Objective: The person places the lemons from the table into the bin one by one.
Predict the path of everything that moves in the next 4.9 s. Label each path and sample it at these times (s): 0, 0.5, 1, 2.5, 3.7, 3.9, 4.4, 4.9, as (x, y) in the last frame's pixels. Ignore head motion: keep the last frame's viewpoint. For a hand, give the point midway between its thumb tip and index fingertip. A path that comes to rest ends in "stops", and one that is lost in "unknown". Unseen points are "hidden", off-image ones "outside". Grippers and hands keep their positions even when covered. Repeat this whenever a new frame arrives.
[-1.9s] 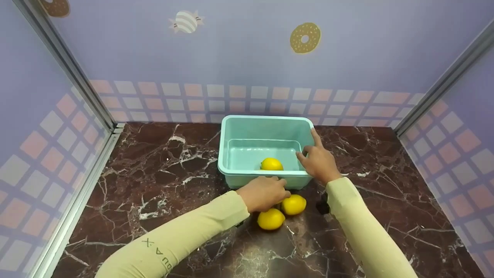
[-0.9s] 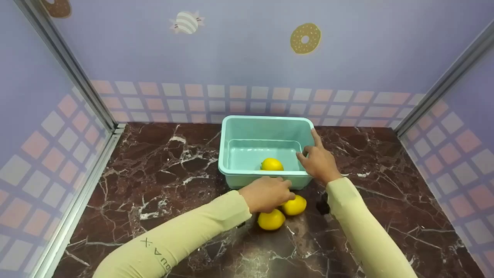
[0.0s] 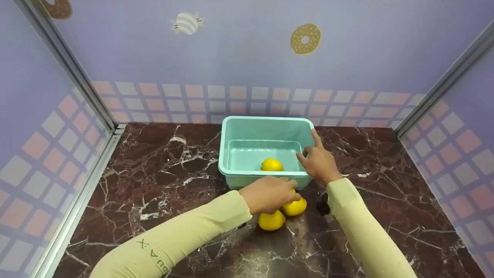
yellow lemon: (286, 193) (288, 189) (287, 184) (281, 160) (270, 151) stops
left hand: (285, 197) (286, 192) (283, 189) (280, 162) (271, 152) stops

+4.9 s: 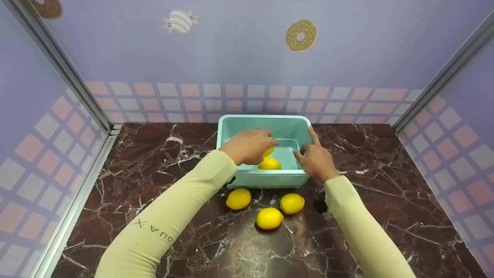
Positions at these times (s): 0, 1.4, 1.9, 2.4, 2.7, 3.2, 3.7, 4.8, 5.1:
yellow lemon: (265, 148) (262, 146) (261, 146) (261, 146) (261, 147) (260, 147) (259, 147) (245, 159) (245, 159)
left hand: (267, 148) (262, 146) (261, 146) (260, 146) (259, 146) (259, 147) (258, 147) (255, 145) (254, 145)

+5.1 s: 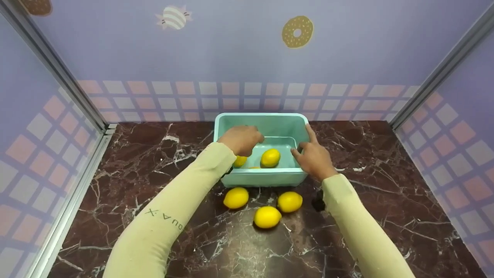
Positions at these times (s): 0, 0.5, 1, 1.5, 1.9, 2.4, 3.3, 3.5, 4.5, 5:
left hand: (251, 143) (252, 144) (252, 146) (253, 149) (253, 152) (254, 157) (255, 163) (255, 165) (250, 171) (248, 172)

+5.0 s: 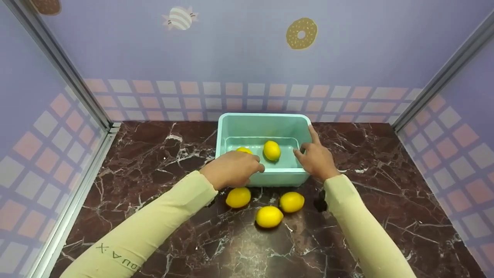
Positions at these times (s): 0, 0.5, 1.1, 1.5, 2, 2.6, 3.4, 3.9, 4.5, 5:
left hand: (251, 172) (251, 173) (246, 182) (243, 187) (246, 190) (246, 193) (243, 200) stops

